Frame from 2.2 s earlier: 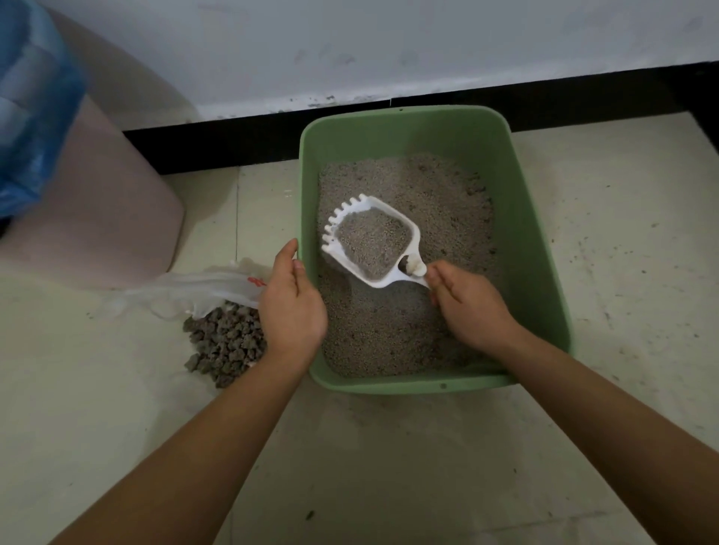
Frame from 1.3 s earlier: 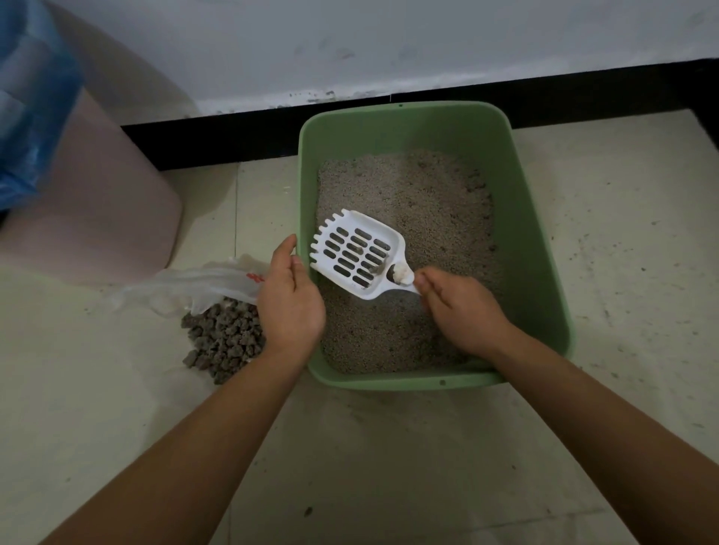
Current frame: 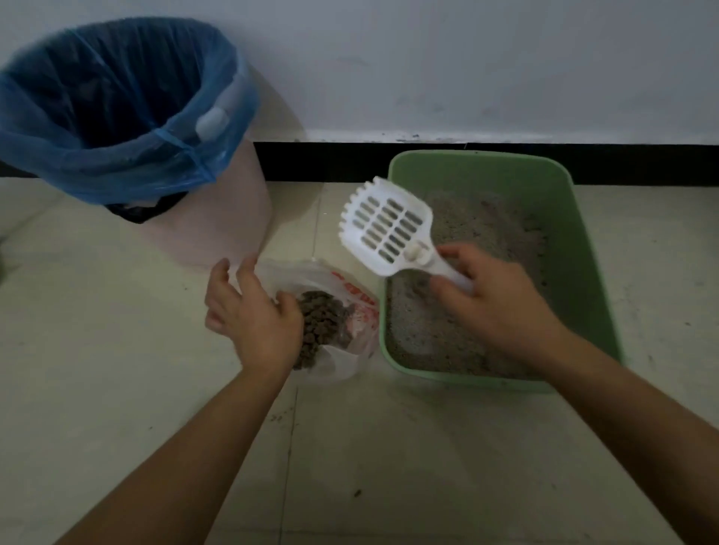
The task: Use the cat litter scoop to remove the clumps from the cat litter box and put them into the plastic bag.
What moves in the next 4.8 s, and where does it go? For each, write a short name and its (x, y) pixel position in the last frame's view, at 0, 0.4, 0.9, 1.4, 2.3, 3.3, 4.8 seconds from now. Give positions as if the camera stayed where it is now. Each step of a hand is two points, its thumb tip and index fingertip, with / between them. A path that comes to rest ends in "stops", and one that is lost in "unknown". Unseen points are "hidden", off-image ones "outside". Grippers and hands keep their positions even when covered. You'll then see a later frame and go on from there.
white slotted litter scoop: (402, 238) (537, 299) (522, 349) (475, 318) (460, 251) (449, 262) (528, 275)
left hand: (279, 297)/(252, 260) (398, 266)/(373, 247) (389, 262)/(378, 253) (379, 234)/(383, 248) (376, 224)/(377, 239) stops
right hand: (434, 275)/(428, 251) (564, 297)/(566, 289) (549, 347)/(566, 360) (485, 329)/(495, 340) (472, 270)/(484, 280) (468, 297)/(473, 299) (528, 300)/(530, 302)

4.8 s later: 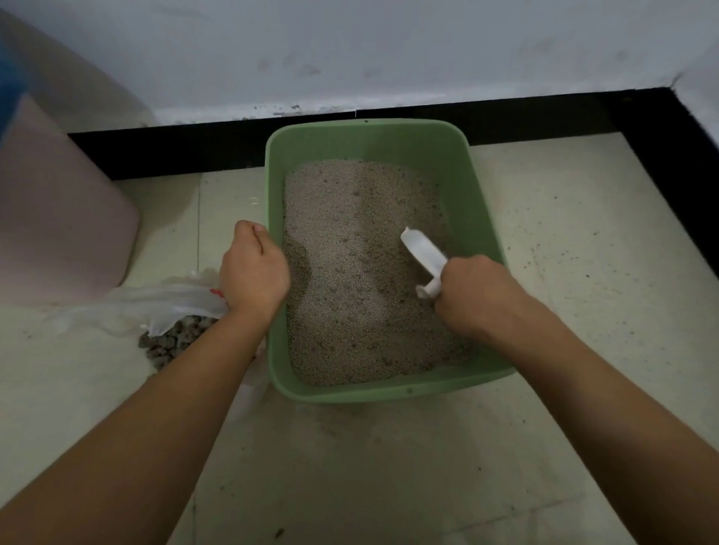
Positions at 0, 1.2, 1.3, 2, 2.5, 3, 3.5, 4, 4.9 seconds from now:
white slotted litter scoop: (429, 261) (439, 314) (427, 315) (355, 303) (349, 298) (350, 295) (346, 286) (200, 337) (451, 246)
translucent plastic bag with red print: (169, 328) (169, 328) (169, 328) (169, 328) (169, 328) (169, 328) (209, 359) (193, 355) (169, 346)
left hand: (253, 225)/(262, 240) (255, 224)/(265, 237) (256, 224)/(266, 238) (255, 225)/(266, 242) (255, 226)/(265, 241) (254, 226)/(266, 241) (242, 228)/(250, 238) (85, 295)/(90, 264) (262, 270)/(269, 276)
right hand: (431, 289)/(434, 290) (457, 305)/(489, 330) (445, 310)/(472, 335) (388, 303)/(403, 321) (389, 300)/(399, 324) (386, 301)/(400, 324) (388, 300)/(394, 321) (263, 388)/(251, 349) (482, 242)/(484, 231)

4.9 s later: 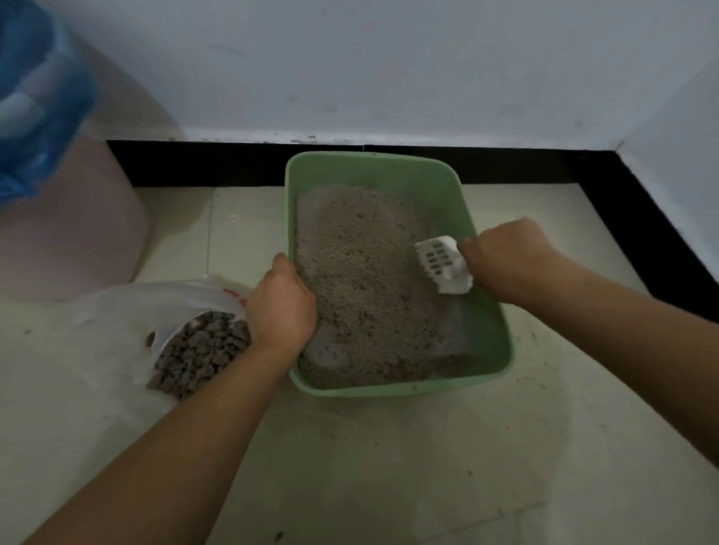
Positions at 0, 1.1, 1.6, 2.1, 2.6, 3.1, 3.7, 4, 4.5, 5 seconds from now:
white slotted litter scoop: (449, 263) (446, 303) (426, 328) (361, 342) (387, 301) (368, 334) (361, 337) (401, 281) (421, 308) (369, 340)
left hand: (282, 275)/(288, 281) (285, 259)/(285, 265) stops
right hand: (476, 261)/(477, 252) (451, 296)/(450, 272) (429, 318)/(456, 319) (376, 347)/(375, 346) (408, 309)/(401, 305) (384, 332)/(378, 326) (381, 334)/(375, 327) (420, 280)/(418, 273) (430, 295)/(428, 283) (385, 336)/(392, 339)

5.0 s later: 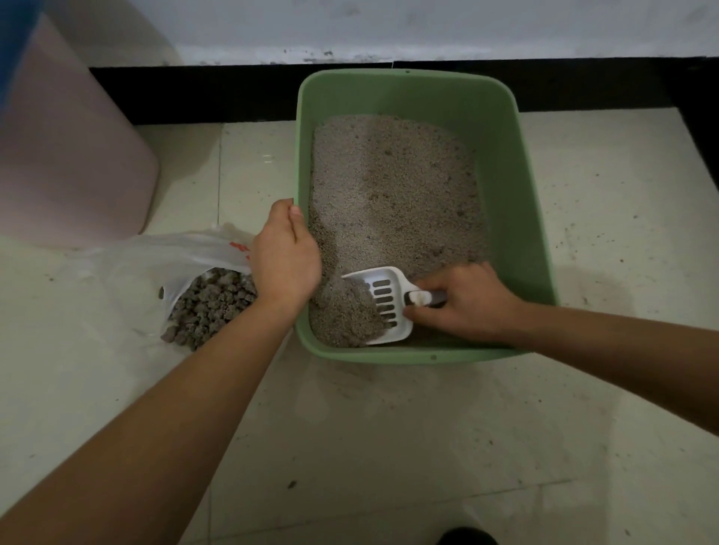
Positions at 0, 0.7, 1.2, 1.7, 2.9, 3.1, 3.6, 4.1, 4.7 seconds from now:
white slotted litter scoop: (386, 302) (380, 286) (378, 302) (376, 301) (144, 316) (158, 292) (374, 161) (402, 313) (378, 179)
translucent plastic bag with red print: (189, 299) (189, 299) (189, 299) (189, 299) (194, 322) (200, 317) (193, 313) stops
left hand: (289, 205)/(300, 216) (289, 205)/(303, 218) (288, 204)/(300, 214) (290, 205)/(302, 213) (64, 249)/(61, 218) (79, 243)/(81, 214) (175, 198)/(174, 178) (295, 233)/(299, 257) (291, 234)/(301, 255)
right hand: (404, 300)/(414, 301) (402, 295)/(398, 284) (400, 306)/(393, 293) (401, 300)/(396, 292) (255, 279)/(229, 255) (292, 266)/(245, 237) (414, 158)/(421, 158) (411, 313)/(464, 333) (380, 182)/(408, 200)

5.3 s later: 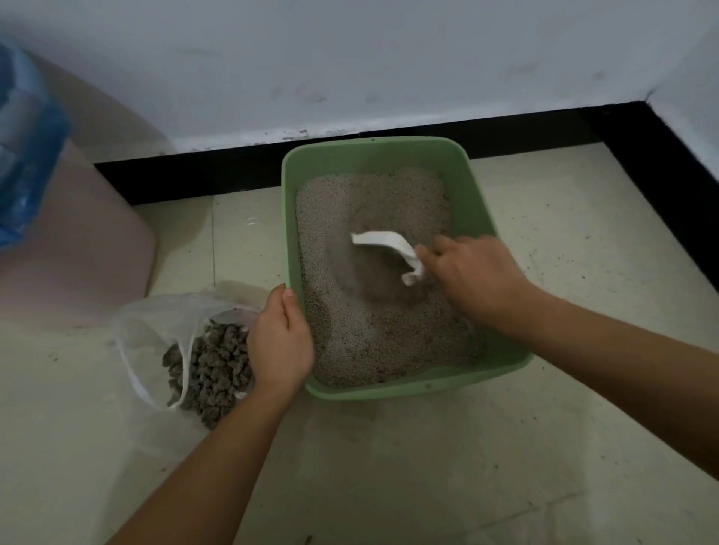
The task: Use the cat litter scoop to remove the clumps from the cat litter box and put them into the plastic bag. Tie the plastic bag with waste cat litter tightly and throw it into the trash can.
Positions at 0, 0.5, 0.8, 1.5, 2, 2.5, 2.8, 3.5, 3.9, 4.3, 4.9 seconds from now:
white slotted litter scoop: (395, 247) (438, 237) (492, 237) (532, 281) (522, 284) stops
translucent plastic bag with red print: (193, 365) (193, 365) (193, 365) (193, 365) (193, 365) (146, 384) (80, 375) (181, 340) (169, 343) (154, 333) (146, 369)
left hand: (285, 290)/(297, 309) (281, 291)/(291, 303) (286, 286)/(293, 301) (287, 284)/(280, 303) (157, 360)/(131, 302) (39, 285)/(51, 318) outside (127, 398)/(32, 283) (108, 358)/(111, 357) (34, 234)/(72, 243) (85, 321)/(101, 265)
right hand: (431, 266)/(419, 244) (488, 276)/(466, 238) (524, 269)/(520, 236) (542, 282)/(548, 279) (238, 311)/(230, 288) (220, 354)/(233, 357) (122, 167)/(71, 187) (178, 324)/(254, 224) (195, 281)/(208, 269) (158, 260)/(199, 268) (171, 311)/(190, 342)

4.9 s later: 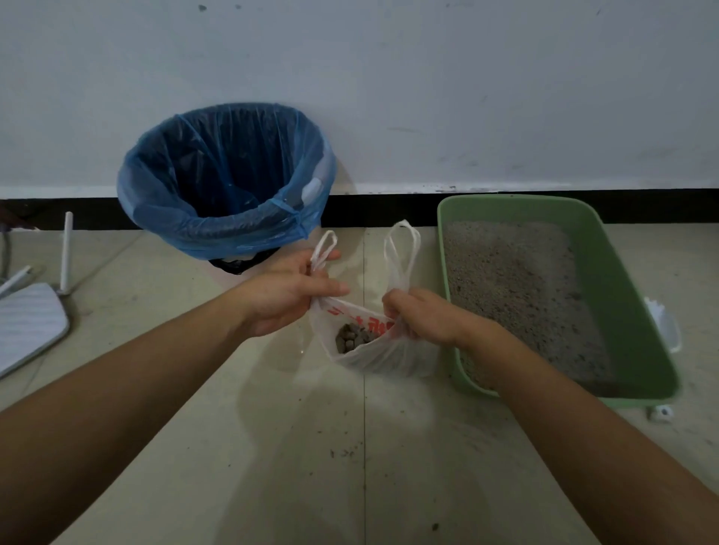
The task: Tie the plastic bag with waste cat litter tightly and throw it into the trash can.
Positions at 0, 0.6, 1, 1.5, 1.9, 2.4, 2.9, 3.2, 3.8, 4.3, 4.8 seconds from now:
translucent plastic bag with red print: (368, 335) (361, 331) (357, 334) (362, 338) (374, 334) (363, 332) (353, 331) (358, 333) (364, 334) (364, 341) (341, 356)
left hand: (348, 293)/(347, 260) (335, 261)/(332, 255) (324, 260)/(336, 264) (346, 277)/(364, 287) (362, 276)/(381, 288) (338, 277)/(352, 268) (327, 279)/(337, 275) (326, 266)/(334, 257) (327, 269)/(343, 270) (287, 339)/(291, 341) (231, 320)/(251, 334)
right hand: (384, 299)/(394, 323) (395, 278)/(389, 296) (388, 281)/(382, 303) (377, 305)/(373, 303) (387, 249)/(384, 246) (369, 318)/(377, 315) (371, 287)/(370, 295) (372, 313)/(373, 328) (376, 267)/(373, 280) (428, 276)/(418, 275) (424, 251)/(421, 264)

